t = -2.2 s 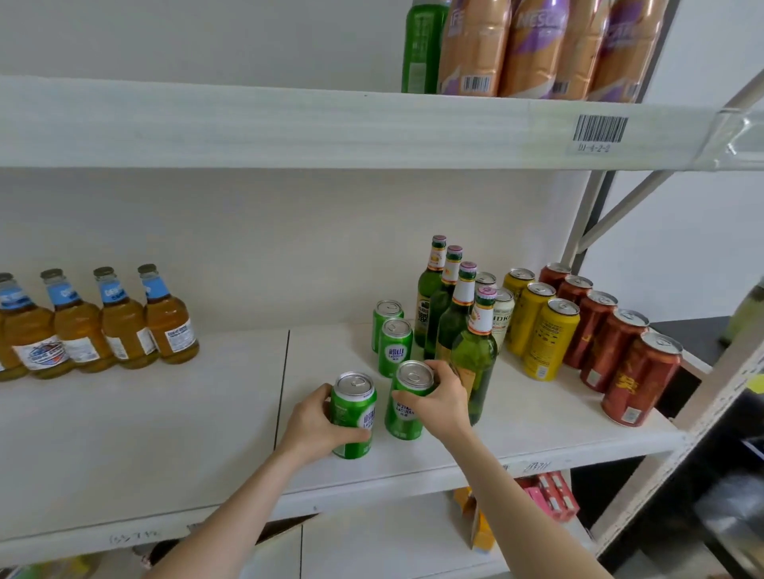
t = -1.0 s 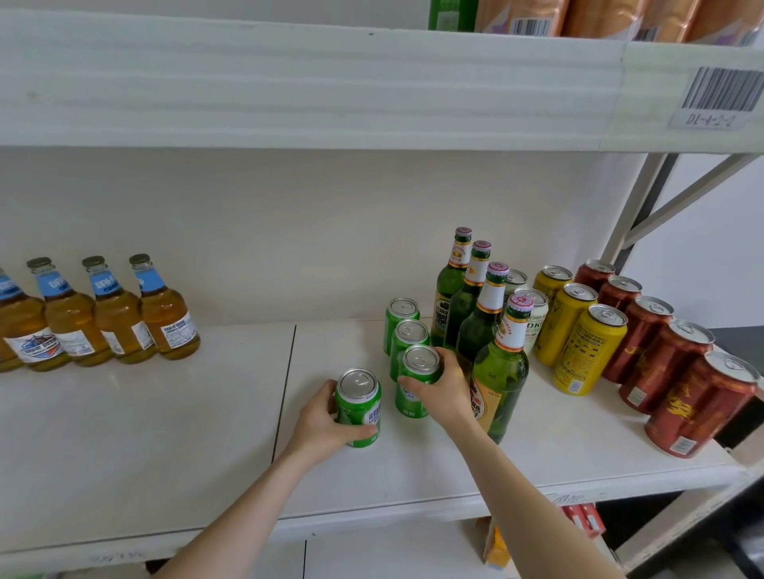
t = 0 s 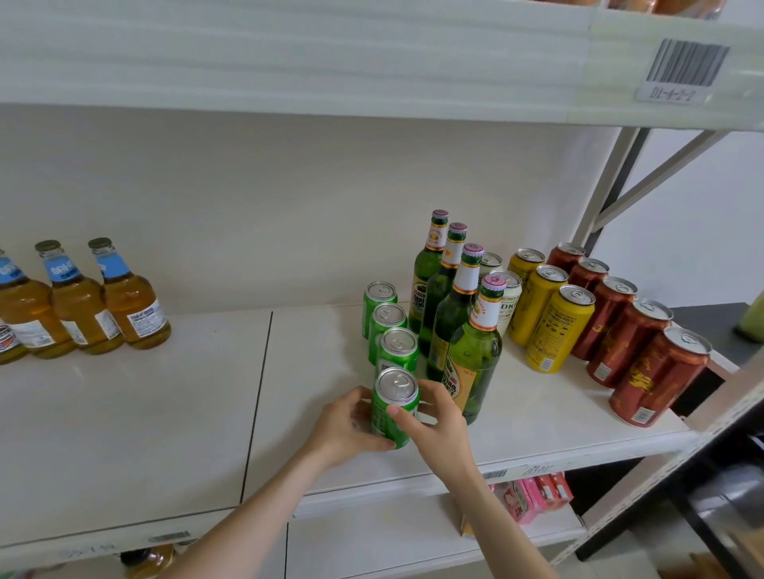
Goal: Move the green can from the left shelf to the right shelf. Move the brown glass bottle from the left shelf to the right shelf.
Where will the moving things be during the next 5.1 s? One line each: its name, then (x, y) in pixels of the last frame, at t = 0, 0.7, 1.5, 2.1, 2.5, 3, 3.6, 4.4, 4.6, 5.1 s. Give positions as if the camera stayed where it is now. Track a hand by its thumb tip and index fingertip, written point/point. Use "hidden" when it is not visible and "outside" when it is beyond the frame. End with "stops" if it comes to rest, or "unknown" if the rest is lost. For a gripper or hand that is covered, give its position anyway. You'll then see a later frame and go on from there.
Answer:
green can: (395, 406) (411, 395) (404, 400) stops
brown glass bottle with blue neck label: (134, 303) (134, 303) (134, 303) (134, 303) (134, 303) (134, 303) (134, 303) (134, 303) (134, 303) (130, 326)
brown glass bottle with blue neck label: (81, 307) (81, 307) (81, 307) (81, 307) (81, 307) (81, 307) (81, 307) (105, 310) (104, 310) (89, 335)
left hand: (393, 449)/(381, 408) (412, 436)/(397, 402) (327, 431)/(323, 404) (230, 534)/(244, 482) outside/(93, 555) outside (39, 388)/(43, 345) (81, 273)/(79, 262) (86, 274)/(85, 267) (69, 289)/(69, 286)
right hand: (390, 406)/(408, 383) (410, 392)/(426, 372) (435, 432)/(447, 411) (347, 549)/(356, 487) outside/(232, 551) (41, 530)/(71, 460) (118, 377)/(136, 336) (116, 273)/(128, 272) (117, 273)/(126, 272) (114, 288)/(123, 293)

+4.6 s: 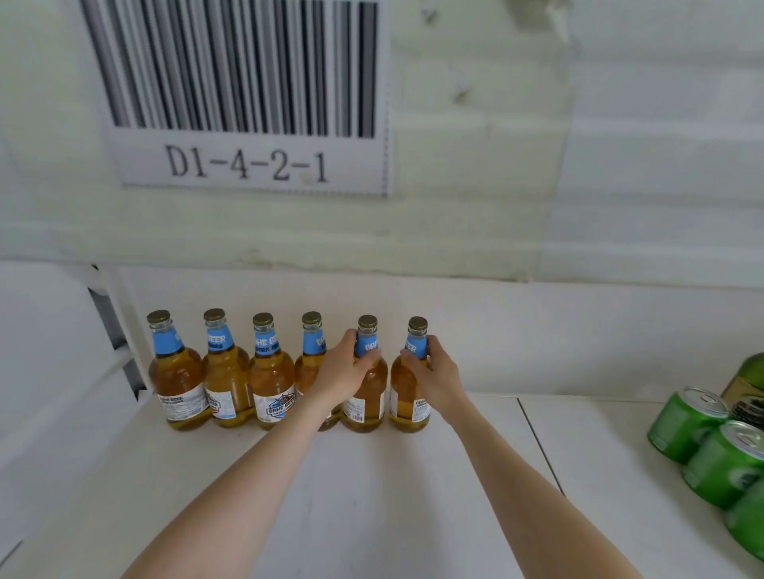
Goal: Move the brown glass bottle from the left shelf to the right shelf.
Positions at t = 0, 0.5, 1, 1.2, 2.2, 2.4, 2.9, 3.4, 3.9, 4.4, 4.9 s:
brown glass bottle with blue neck label: (412, 382) (431, 414) (457, 466) (485, 494) outside outside (738, 503) (672, 422) (644, 403) stops
brown glass bottle with blue neck label: (365, 382) (372, 415) (373, 460) (384, 484) outside outside (612, 486) (582, 425) (582, 401) (588, 398) (589, 399)
left hand: (377, 348)/(367, 339) (387, 370)/(378, 363) (382, 402)/(372, 387) (391, 419)/(384, 409) outside/(628, 570) (684, 535)/(644, 516) (648, 429)/(620, 423) (610, 377)/(590, 372) (609, 357)/(586, 353) (614, 360)/(593, 354) (616, 361)/(592, 352)
right hand: (405, 349)/(410, 348) (428, 372)/(431, 377) (467, 407)/(466, 415) (501, 427)/(495, 436) outside outside (758, 431)/(752, 440) (676, 367)/(675, 371) (647, 361)/(646, 366) (639, 360)/(645, 362) (637, 359)/(637, 358)

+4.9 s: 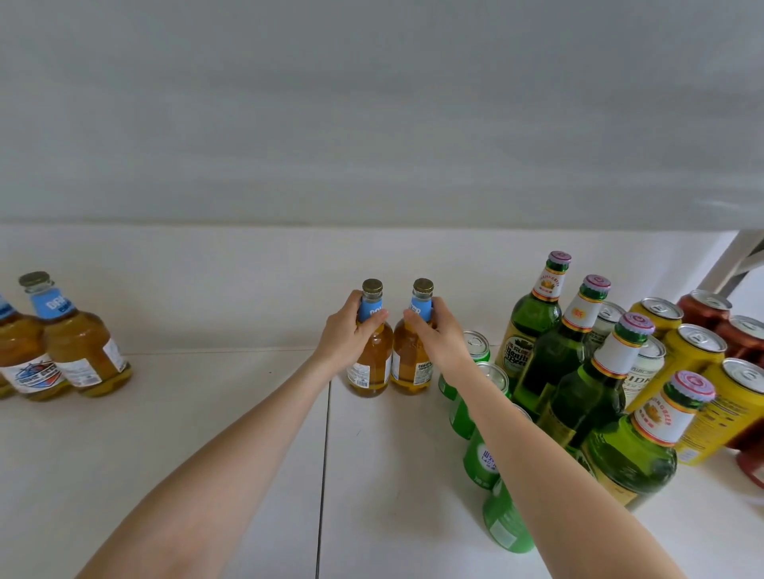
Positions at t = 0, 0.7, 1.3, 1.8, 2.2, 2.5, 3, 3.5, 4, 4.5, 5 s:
brown glass bottle with blue neck label: (82, 346) (82, 346) (82, 346) (82, 346) (82, 346) (82, 346) (82, 346) (82, 346) (82, 346) (83, 342) (74, 374)
brown glass bottle with blue neck label: (20, 351) (20, 351) (20, 351) (20, 351) (20, 351) (20, 351) (20, 351) (20, 351) (20, 351) (22, 348) outside
left hand: (385, 309)/(374, 301) (331, 348)/(326, 318) (275, 449)/(278, 402) outside/(180, 512) outside outside outside outside outside (26, 312)/(31, 297) outside
right hand: (407, 306)/(414, 305) (413, 345)/(436, 308) (363, 450)/(382, 387) outside/(309, 496) outside outside outside outside/(6, 414) (60, 378)/(116, 339) (52, 353)/(101, 322) (43, 381)/(98, 347)

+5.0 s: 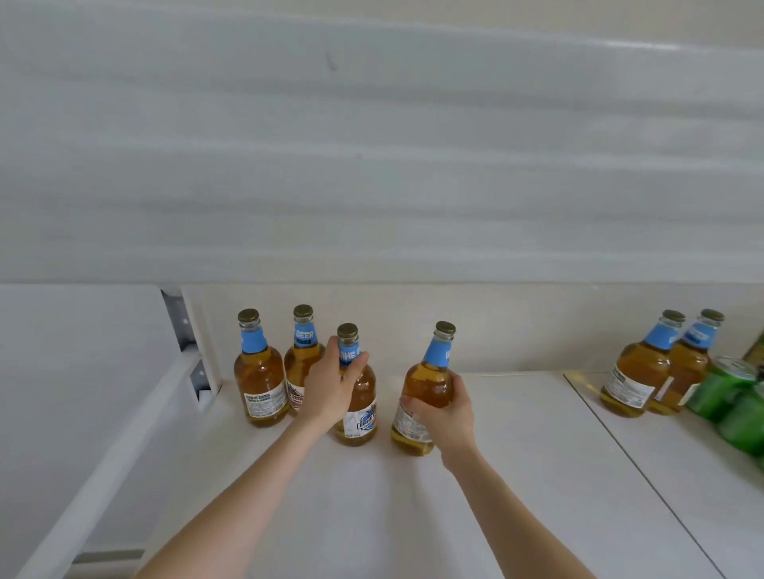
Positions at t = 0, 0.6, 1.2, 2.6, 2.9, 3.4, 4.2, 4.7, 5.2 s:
brown glass bottle with blue neck label: (425, 395) (457, 451) outside outside outside (750, 413) (744, 409) (732, 405) (723, 400)
brown glass bottle with blue neck label: (355, 393) (348, 460) outside outside (718, 460) (689, 414) (679, 410) (669, 404) (663, 403)
left hand: (364, 352)/(352, 348) (347, 399)/(333, 390) (478, 498)/(442, 475) outside/(748, 417) (737, 409)/(695, 393) (709, 374)/(680, 364) (697, 432)/(664, 392) (691, 431)/(654, 389) (683, 430)/(645, 389)
right hand: (402, 401)/(431, 371) (431, 459)/(457, 420) outside/(592, 520) outside outside (714, 421)/(730, 385) (716, 437)/(737, 402) (708, 427)/(730, 401) (700, 422)/(719, 397)

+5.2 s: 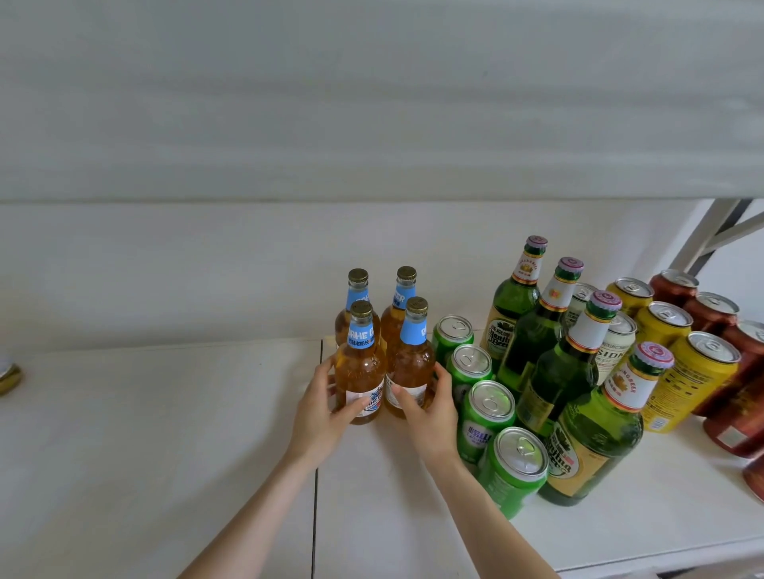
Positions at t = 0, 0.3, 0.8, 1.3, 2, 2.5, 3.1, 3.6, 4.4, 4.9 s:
brown glass bottle with blue neck label: (7, 375) (7, 375) (7, 375) (7, 375) (7, 375) (7, 375) (7, 375) (7, 375) outside outside
left hand: (368, 397)/(343, 355) (365, 399)/(343, 354) (312, 448)/(310, 411) (265, 539)/(265, 490) outside outside outside outside outside outside
right hand: (394, 388)/(426, 360) (394, 388)/(426, 359) (394, 449)/(421, 400) (367, 526)/(377, 462) outside outside outside outside outside outside

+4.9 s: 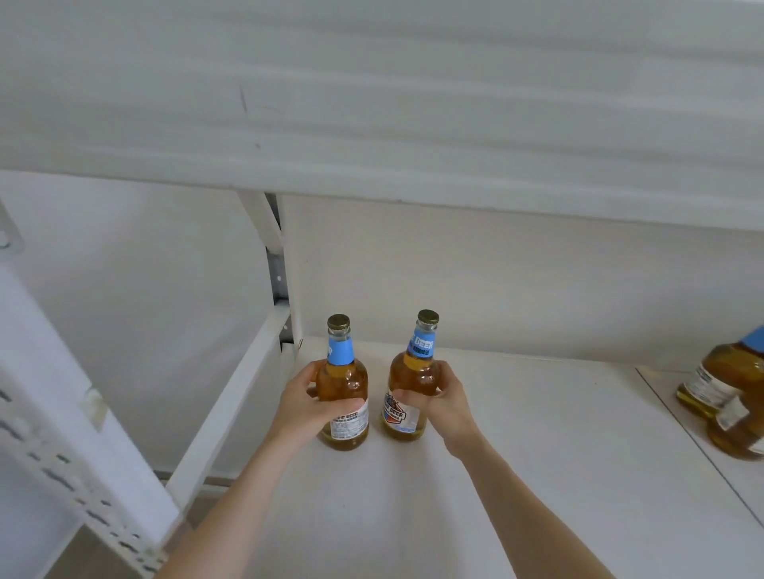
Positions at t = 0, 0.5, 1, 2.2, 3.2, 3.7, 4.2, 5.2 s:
brown glass bottle with blue neck label: (412, 383) (436, 413) (501, 463) outside outside outside outside outside
brown glass bottle with blue neck label: (343, 392) (348, 420) (390, 471) (741, 558) outside outside outside outside
left hand: (361, 402)/(341, 368) (363, 419)/(347, 397) (415, 478)/(391, 440) outside/(724, 513) outside outside outside outside/(759, 474)
right hand: (394, 398)/(414, 368) (422, 408)/(440, 394) (485, 458)/(501, 437) outside outside outside outside outside

